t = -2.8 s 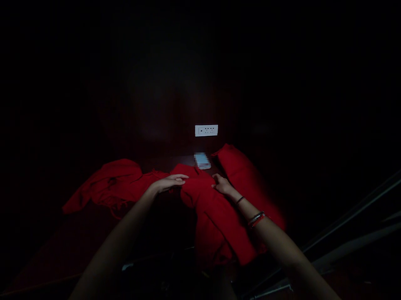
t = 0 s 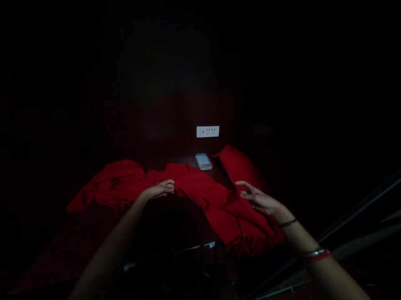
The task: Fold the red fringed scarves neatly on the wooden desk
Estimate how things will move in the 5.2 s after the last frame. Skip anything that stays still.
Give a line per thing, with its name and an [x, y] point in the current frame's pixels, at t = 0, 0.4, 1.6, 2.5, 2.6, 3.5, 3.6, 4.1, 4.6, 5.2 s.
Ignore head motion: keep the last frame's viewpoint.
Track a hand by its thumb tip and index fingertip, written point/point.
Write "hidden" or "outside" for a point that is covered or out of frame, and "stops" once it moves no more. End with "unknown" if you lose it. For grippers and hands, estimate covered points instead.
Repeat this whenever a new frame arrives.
red fringed scarf: [216, 200] [214, 203] [212, 197] [216, 191] [217, 191] [205, 200] [203, 198] [205, 204] [198, 204] [201, 207]
left hand: [176, 188]/[175, 186] [177, 182]/[175, 183] [188, 164]/[186, 160] [203, 183]/[204, 186] [205, 182]/[206, 187] [193, 194]/[189, 197] [188, 197]/[183, 199] [190, 197]/[186, 201] [182, 195]/[176, 200] [184, 203]/[183, 202]
right hand: [240, 199]/[235, 186] [242, 203]/[237, 201] [227, 197]/[222, 186] [229, 180]/[224, 172] [228, 179]/[224, 171] [207, 184]/[209, 184] [211, 181]/[211, 182] [214, 183]/[213, 185] [209, 188]/[210, 180] [212, 198]/[208, 186]

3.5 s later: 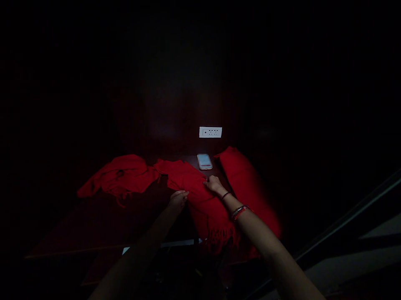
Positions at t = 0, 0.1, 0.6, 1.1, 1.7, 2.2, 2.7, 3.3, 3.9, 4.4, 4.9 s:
red fringed scarf: [200, 198] [199, 196] [200, 201] [193, 201] [195, 204] [194, 205] [193, 208] [194, 209] [195, 206] [192, 206] [190, 196]
left hand: [190, 191]/[186, 193] [184, 194]/[179, 194] [186, 193]/[182, 196] [179, 191]/[173, 195] [179, 198]/[178, 197] [177, 224]/[179, 208] [172, 221]/[175, 212] [178, 201]/[177, 199] [178, 187]/[176, 186] [175, 178]/[176, 179] unknown
right hand: [204, 183]/[207, 183] [209, 180]/[209, 181] [212, 182]/[210, 185] [206, 187]/[207, 180] [207, 196]/[205, 184] [212, 218]/[207, 197] [215, 224]/[208, 204] [220, 233]/[210, 216] [207, 182]/[206, 185] [203, 174]/[204, 172] [191, 176]/[193, 169]

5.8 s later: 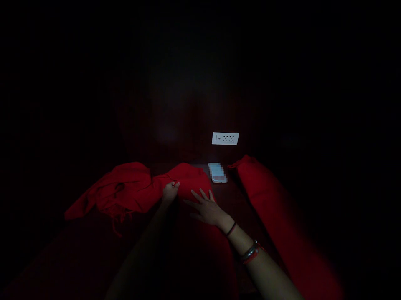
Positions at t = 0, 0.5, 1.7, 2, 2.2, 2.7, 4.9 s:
red fringed scarf: [199, 225] [199, 222] [197, 219] [199, 210] [196, 207] [193, 211] [195, 203]
left hand: [179, 184]/[178, 188] [188, 191]/[185, 183] [182, 191]/[181, 185] [179, 181]/[177, 178] [175, 182]/[175, 178] [174, 178]/[173, 175] [174, 175]/[173, 172]
right hand: [190, 217]/[185, 201] [203, 185]/[204, 179] [202, 179]/[202, 174] [202, 177]/[201, 177] [204, 179]/[203, 175] [206, 180]/[201, 172] [206, 169]/[203, 166]

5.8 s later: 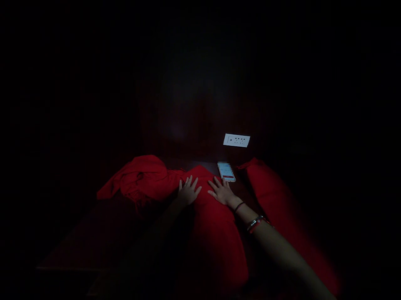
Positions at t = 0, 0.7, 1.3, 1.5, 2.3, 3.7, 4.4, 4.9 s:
red fringed scarf: [213, 223] [211, 231] [238, 229] [237, 231] [231, 230] [230, 234] stops
left hand: [200, 188]/[200, 179] [193, 190]/[196, 185] [208, 201]/[203, 200] [211, 198]/[208, 196] [205, 196]/[208, 195] [203, 209]/[203, 194] [209, 220]/[210, 204] [215, 209]/[213, 196]
right hand: [208, 191]/[209, 181] [200, 228]/[196, 216] [222, 232]/[218, 229] [222, 230]/[217, 227] [219, 244]/[212, 240] [222, 206]/[229, 192] [227, 216]/[232, 199] [221, 205]/[223, 193]

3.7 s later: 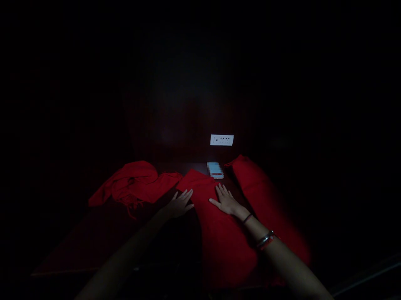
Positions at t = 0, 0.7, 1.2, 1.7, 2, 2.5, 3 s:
left hand: [194, 205]/[194, 192] [200, 214]/[200, 199] [204, 203]/[203, 192] [195, 195]/[190, 186] [205, 228]/[212, 221] [200, 204]/[196, 195] [201, 190]/[198, 184]
right hand: [210, 199]/[217, 186] [215, 207]/[221, 193] [210, 199]/[212, 188] unknown

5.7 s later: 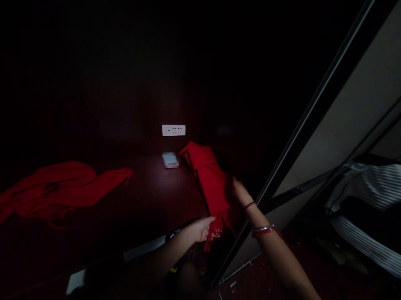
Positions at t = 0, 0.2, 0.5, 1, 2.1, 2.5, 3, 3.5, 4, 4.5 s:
red fringed scarf: [214, 187] [212, 186] [211, 187] [211, 187] [209, 179] [207, 182] [203, 177] stops
red fringed scarf: [60, 188] [60, 188] [60, 188] [60, 188] [60, 188] [60, 188] [60, 188] [60, 188] [69, 187] [89, 177]
left hand: [217, 217]/[220, 224] [211, 223]/[208, 226] [208, 189]/[208, 185] [205, 186]/[205, 177] [196, 173]/[196, 175] [197, 173]/[193, 166] [150, 186]/[148, 176] [107, 195]/[101, 190] [49, 197]/[26, 194] [65, 188]/[41, 183]
right hand: [235, 187]/[231, 176] [226, 185]/[223, 177] [211, 188]/[213, 180] [209, 179]/[210, 171] [223, 163]/[221, 159] [209, 167]/[209, 159] [174, 181]/[176, 172] [150, 187]/[153, 182] [91, 197]/[90, 182] [146, 138]/[144, 139]

